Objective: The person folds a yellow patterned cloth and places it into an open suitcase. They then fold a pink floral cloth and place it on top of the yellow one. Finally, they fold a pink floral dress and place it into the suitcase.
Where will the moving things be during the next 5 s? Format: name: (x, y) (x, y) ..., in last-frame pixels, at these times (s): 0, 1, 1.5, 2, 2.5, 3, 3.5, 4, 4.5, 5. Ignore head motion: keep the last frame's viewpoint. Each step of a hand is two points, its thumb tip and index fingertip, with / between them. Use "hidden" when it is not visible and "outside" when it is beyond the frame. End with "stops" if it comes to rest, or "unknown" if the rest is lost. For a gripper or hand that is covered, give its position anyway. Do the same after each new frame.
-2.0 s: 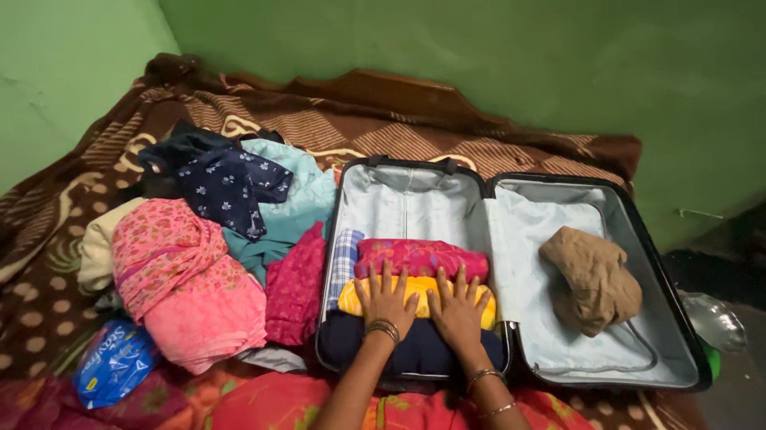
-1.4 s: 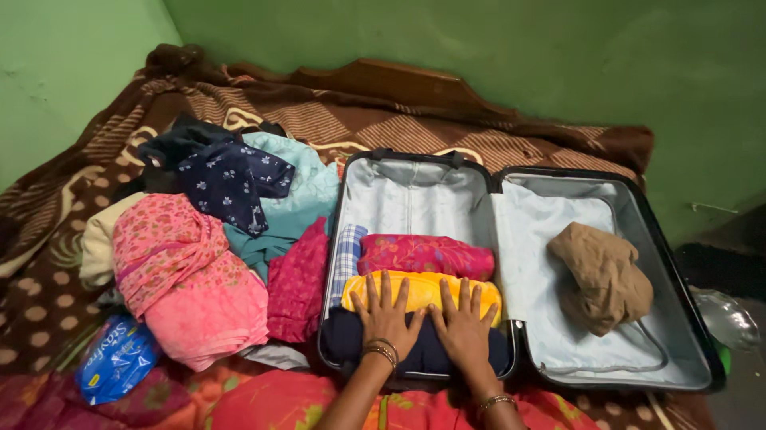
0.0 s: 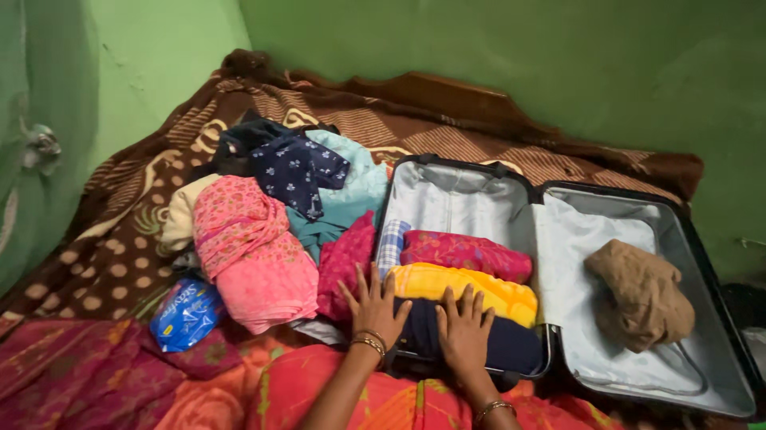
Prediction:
pink floral dress: (255, 253) (255, 253) (255, 253) (257, 244) (272, 240) (283, 246) (300, 258) (368, 271) (427, 290) (432, 294)
left hand: (409, 301)/(388, 270) (310, 280)/(257, 261) (292, 281)/(233, 277) (298, 279)/(259, 258) (343, 279)/(314, 248) (345, 284)/(330, 254) (357, 293)/(335, 258) (389, 329)/(381, 284) (394, 344)/(400, 301) (400, 331)/(404, 288)
right hand: (438, 311)/(454, 288) (362, 301)/(375, 271) (352, 305)/(363, 275) (349, 304)/(360, 271) (337, 318)/(343, 263) (360, 297)/(349, 253) (369, 286)/(364, 261) (450, 281)/(449, 265) (537, 311)/(538, 297) (540, 319)/(561, 301)

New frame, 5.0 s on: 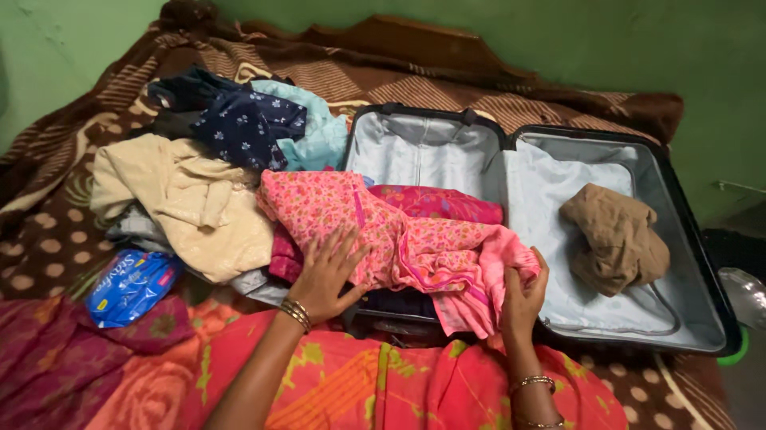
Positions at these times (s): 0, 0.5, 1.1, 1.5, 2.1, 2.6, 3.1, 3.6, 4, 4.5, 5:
pink floral dress: (397, 247) (395, 241) (395, 229) (391, 229) (392, 235) (392, 240) (392, 237) (396, 244) (396, 246) (400, 243) (413, 227)
left hand: (367, 288)/(368, 243) (378, 244)/(368, 209) (388, 232)/(372, 201) (372, 218)/(355, 191) (352, 207)/(332, 185) (355, 207)/(318, 183) (375, 230)/(348, 189) (358, 232)/(340, 189) (343, 223)/(338, 203) (333, 213)/(324, 194) (362, 227)/(353, 202)
right hand: (510, 268)/(531, 249) (503, 262)/(537, 243) (464, 261)/(471, 242) (378, 267)/(399, 233) (369, 250)/(383, 211) (357, 287)/(345, 277) (397, 290)/(380, 275) (428, 257)/(444, 220) (431, 264)/(447, 220) (456, 249)/(464, 227) (495, 225)/(501, 193)

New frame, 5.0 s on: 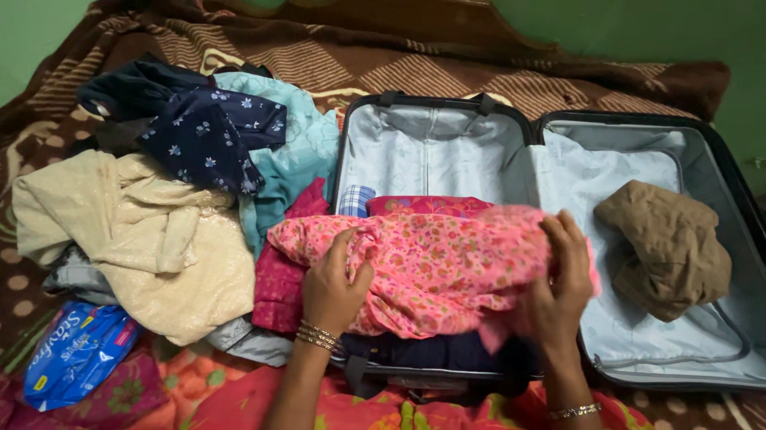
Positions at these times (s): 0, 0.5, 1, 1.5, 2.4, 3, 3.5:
pink floral dress: (433, 268) (432, 256) (433, 257) (437, 256) (465, 249) (469, 249) (466, 268)
left hand: (366, 262)/(352, 229) (382, 285)/(376, 268) (368, 256)/(369, 277) (352, 251)/(373, 252) (389, 279)/(372, 248) (377, 291)/(375, 251) (359, 300)/(361, 262)
right hand: (538, 259)/(546, 219) (466, 279)/(469, 247) (378, 373)/(401, 293) (407, 312)/(409, 290) (478, 270)/(505, 237) (437, 299)/(435, 266) (440, 325)/(455, 286)

